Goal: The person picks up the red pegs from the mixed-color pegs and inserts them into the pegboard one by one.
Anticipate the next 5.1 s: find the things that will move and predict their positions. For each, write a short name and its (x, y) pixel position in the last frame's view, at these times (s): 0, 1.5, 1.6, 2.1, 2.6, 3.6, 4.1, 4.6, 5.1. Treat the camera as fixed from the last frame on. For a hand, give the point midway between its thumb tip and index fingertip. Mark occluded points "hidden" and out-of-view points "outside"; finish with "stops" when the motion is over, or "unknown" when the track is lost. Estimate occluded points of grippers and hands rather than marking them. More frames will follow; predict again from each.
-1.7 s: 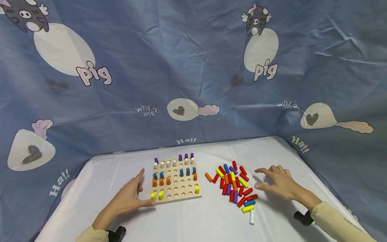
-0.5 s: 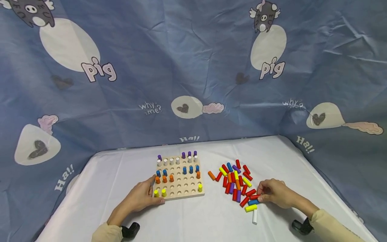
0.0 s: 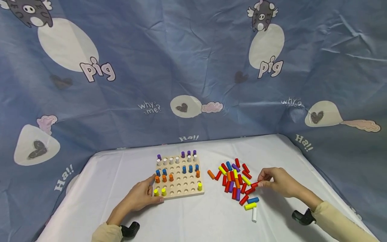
red peg: (255, 185) (197, 166) (192, 167) (173, 173) (164, 179) (159, 185) stops
right hand: (253, 184) (194, 162) (189, 163) (172, 169) (161, 176) (156, 182) (154, 182) (151, 182) (157, 175)

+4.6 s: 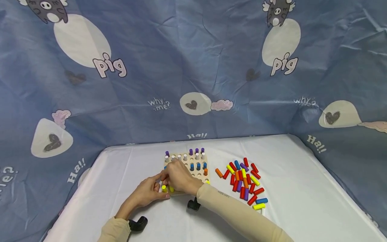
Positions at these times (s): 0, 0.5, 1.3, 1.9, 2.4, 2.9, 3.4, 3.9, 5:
red peg: (227, 174) (227, 174) (227, 174) (225, 175) (224, 174) (221, 165) (213, 161) (200, 163) (180, 175)
right hand: (160, 179) (166, 172) (219, 167) (222, 171) (223, 172) (219, 164) (210, 158) (198, 160) (176, 172)

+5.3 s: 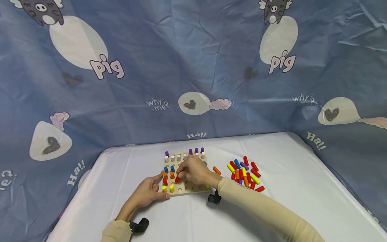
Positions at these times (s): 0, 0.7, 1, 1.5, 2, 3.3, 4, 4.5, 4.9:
right hand: (174, 175) (170, 177) (170, 177) (167, 180) (169, 179) (229, 161) (226, 164) stops

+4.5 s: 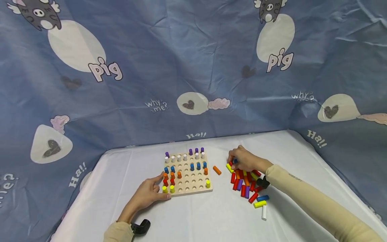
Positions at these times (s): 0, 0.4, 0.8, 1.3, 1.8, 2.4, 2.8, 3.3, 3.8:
red peg: (232, 163) (231, 162) (227, 160) (212, 162) (198, 166) (187, 177) (184, 179) (180, 181) (179, 182)
right hand: (226, 166) (226, 163) (221, 155) (208, 158) (195, 163) (184, 173) (181, 174) (176, 178) (174, 179)

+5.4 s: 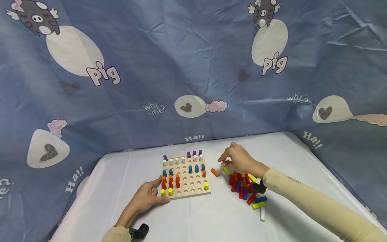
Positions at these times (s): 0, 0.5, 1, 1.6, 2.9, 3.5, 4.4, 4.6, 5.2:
red peg: (232, 179) (231, 180) (230, 178) (231, 178) (216, 171) (205, 170) (191, 180) (190, 182) (188, 182)
right hand: (216, 164) (226, 177) (225, 179) (227, 179) (212, 168) (201, 167) (188, 175) (187, 177) (184, 180)

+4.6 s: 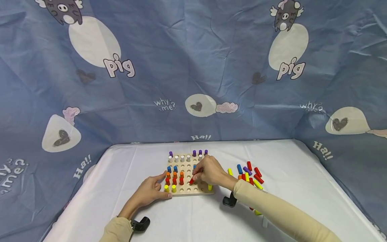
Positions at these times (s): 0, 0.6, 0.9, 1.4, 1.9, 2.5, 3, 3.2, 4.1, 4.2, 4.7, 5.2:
red peg: (244, 177) (244, 177) (244, 177) (244, 177) (244, 177) (244, 177) (244, 177) (244, 179) (241, 173) (239, 172) (224, 173) (212, 173)
right hand: (189, 176) (186, 178) (184, 180) (183, 181) (194, 173) (229, 173) (238, 179) (237, 179) (235, 177) (234, 175) (221, 169) (209, 169)

